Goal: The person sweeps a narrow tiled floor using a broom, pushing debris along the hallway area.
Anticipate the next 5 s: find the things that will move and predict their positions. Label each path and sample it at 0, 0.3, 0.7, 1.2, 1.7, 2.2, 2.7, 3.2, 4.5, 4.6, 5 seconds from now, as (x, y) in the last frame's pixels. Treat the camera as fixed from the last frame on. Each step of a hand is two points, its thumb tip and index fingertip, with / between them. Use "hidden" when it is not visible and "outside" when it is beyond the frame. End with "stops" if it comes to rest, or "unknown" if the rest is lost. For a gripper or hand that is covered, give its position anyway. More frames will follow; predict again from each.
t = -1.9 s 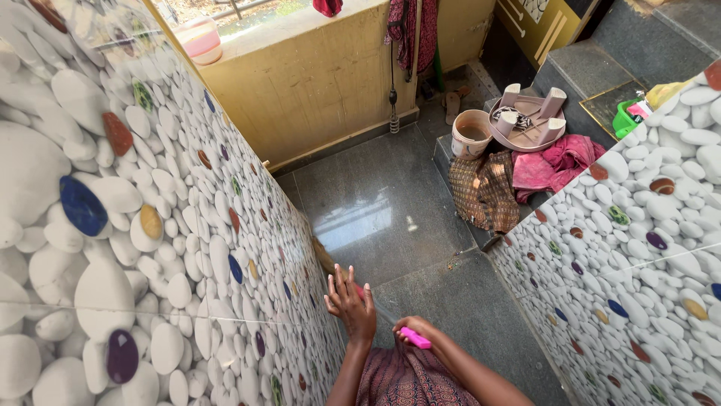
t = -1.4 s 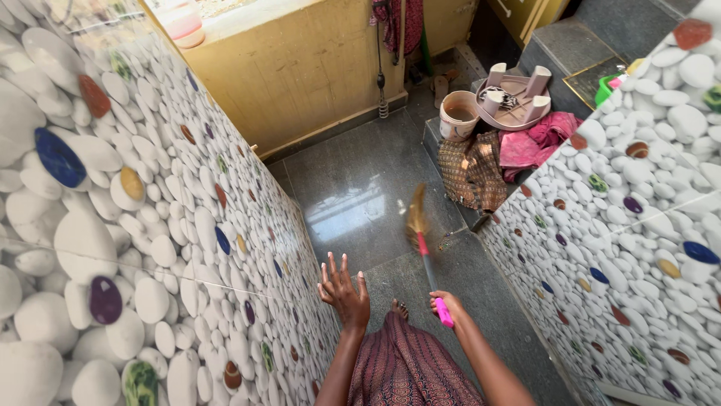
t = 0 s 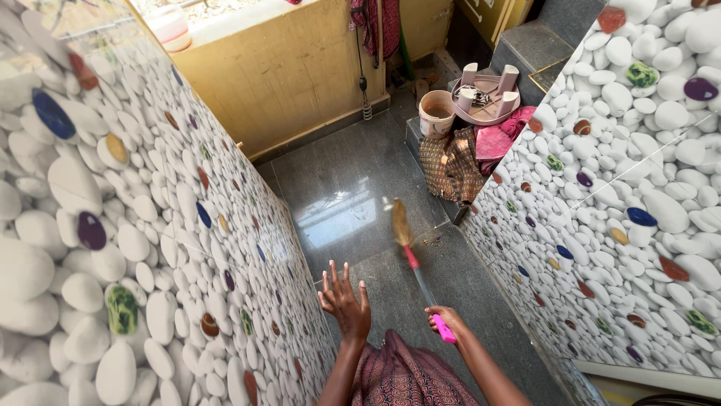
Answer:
grass broom with pink handle: (415, 266) (392, 264) (378, 333) (420, 279) (363, 293) (381, 305) (403, 272) (368, 326) (365, 300) (372, 284) (418, 256)
left hand: (361, 284)/(346, 266) (363, 293)/(346, 275) (364, 303)/(347, 285) (364, 313)/(345, 295) (371, 319)/(354, 301) (369, 323)/(351, 305) (370, 324)/(354, 306) (376, 322)/(359, 304) (372, 289)/(358, 272) stops
right hand: (422, 306)/(424, 309) (410, 331)/(410, 327) (392, 350)/(390, 352) (427, 318)/(425, 320) (398, 340)/(398, 343) (416, 333)/(418, 335) (421, 327)/(420, 328) (399, 350)/(398, 353) (397, 329)/(397, 329) (406, 322)/(405, 323) (425, 304)/(426, 305)

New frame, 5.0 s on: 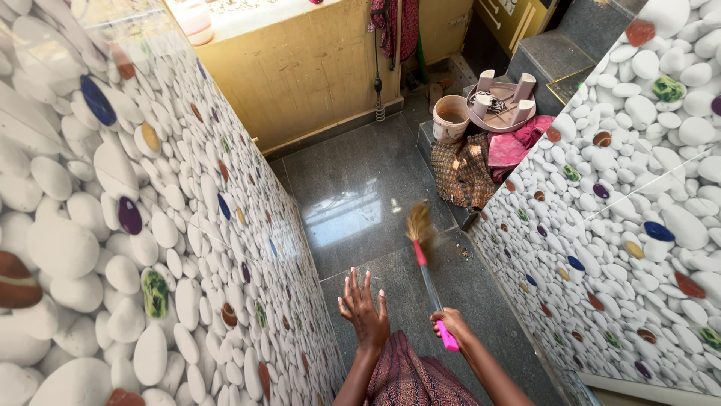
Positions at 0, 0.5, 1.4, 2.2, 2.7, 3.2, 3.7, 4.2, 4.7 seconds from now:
grass broom with pink handle: (424, 265) (344, 277) (416, 254) (370, 267) (428, 247) (342, 255) (391, 245) (440, 257) (450, 281)
left hand: (379, 294)/(367, 275) (392, 293)/(380, 273) (390, 288)/(377, 268) (387, 282)/(375, 264) (376, 280)/(364, 263) (378, 273)/(365, 256) (380, 275)/(368, 256) (395, 284)/(384, 263) (411, 304)/(400, 283)
right hand: (428, 314)/(429, 315) (386, 316)/(383, 324) (419, 302)/(418, 304) (402, 311)/(403, 311) (429, 302)/(430, 302) (384, 300)/(385, 300) (405, 285)/(406, 287) (445, 290)/(448, 293) (449, 319)/(450, 322)

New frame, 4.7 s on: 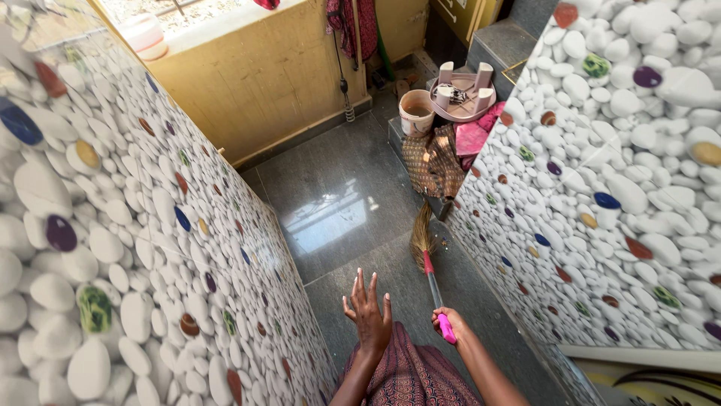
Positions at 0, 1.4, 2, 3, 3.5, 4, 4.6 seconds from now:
grass broom with pink handle: (429, 270) (378, 309) (376, 276) (414, 286) (334, 323) (396, 301) (358, 295)
left hand: (386, 296)/(374, 276) (378, 328)/(361, 308) (377, 325)/(360, 305) (372, 324)/(355, 304) (378, 328)/(363, 306) (374, 326)/(359, 306) (382, 327)/(366, 307)
right hand: (431, 308)/(432, 311) (419, 331)/(419, 334) (406, 338)/(406, 335) (413, 333)/(418, 330) (387, 373)/(386, 369) (414, 345)/(414, 346) (394, 356)/(395, 352)

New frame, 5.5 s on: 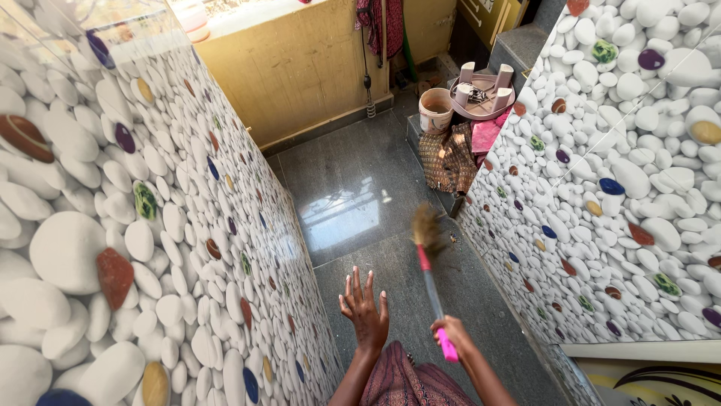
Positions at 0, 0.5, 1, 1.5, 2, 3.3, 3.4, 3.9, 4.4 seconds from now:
grass broom with pink handle: (426, 268) (344, 295) (423, 275) (462, 284) (444, 305) (476, 312) (477, 320) (369, 331) (429, 332)
left hand: (382, 294)/(370, 275) (389, 298)/(376, 276) (396, 317)/(380, 295) (399, 337)/(384, 315) (413, 355)/(400, 332) (415, 369)/(403, 345) (416, 369)/(403, 343) (417, 369)/(404, 344) (418, 374)/(404, 350)
right hand: (430, 322)/(430, 320) (389, 335)/(385, 338) (440, 311)/(441, 315) (467, 313)/(469, 317) (450, 376)/(449, 376) (473, 350)/(475, 354) (472, 356)/(474, 359) (406, 398)/(406, 405) (446, 385)/(446, 385)

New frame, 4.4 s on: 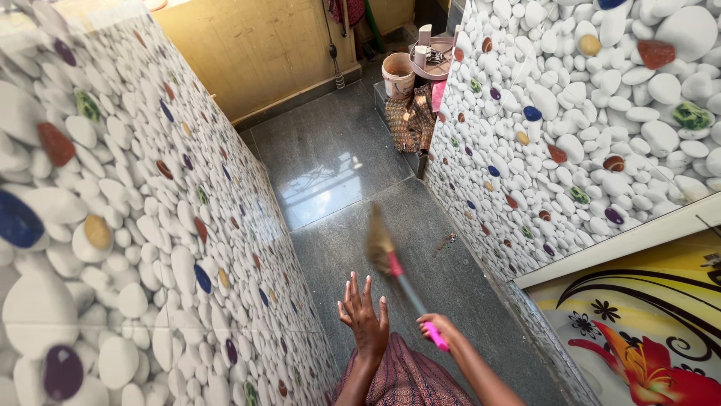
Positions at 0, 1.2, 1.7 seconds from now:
grass broom with pink handle: (398, 273) (399, 305) (412, 275)
left hand: (382, 299)/(368, 280) (399, 325)/(382, 304) (408, 328)/(393, 305)
right hand: (415, 317)/(415, 318) (427, 355)/(426, 353) (436, 351)/(434, 339)

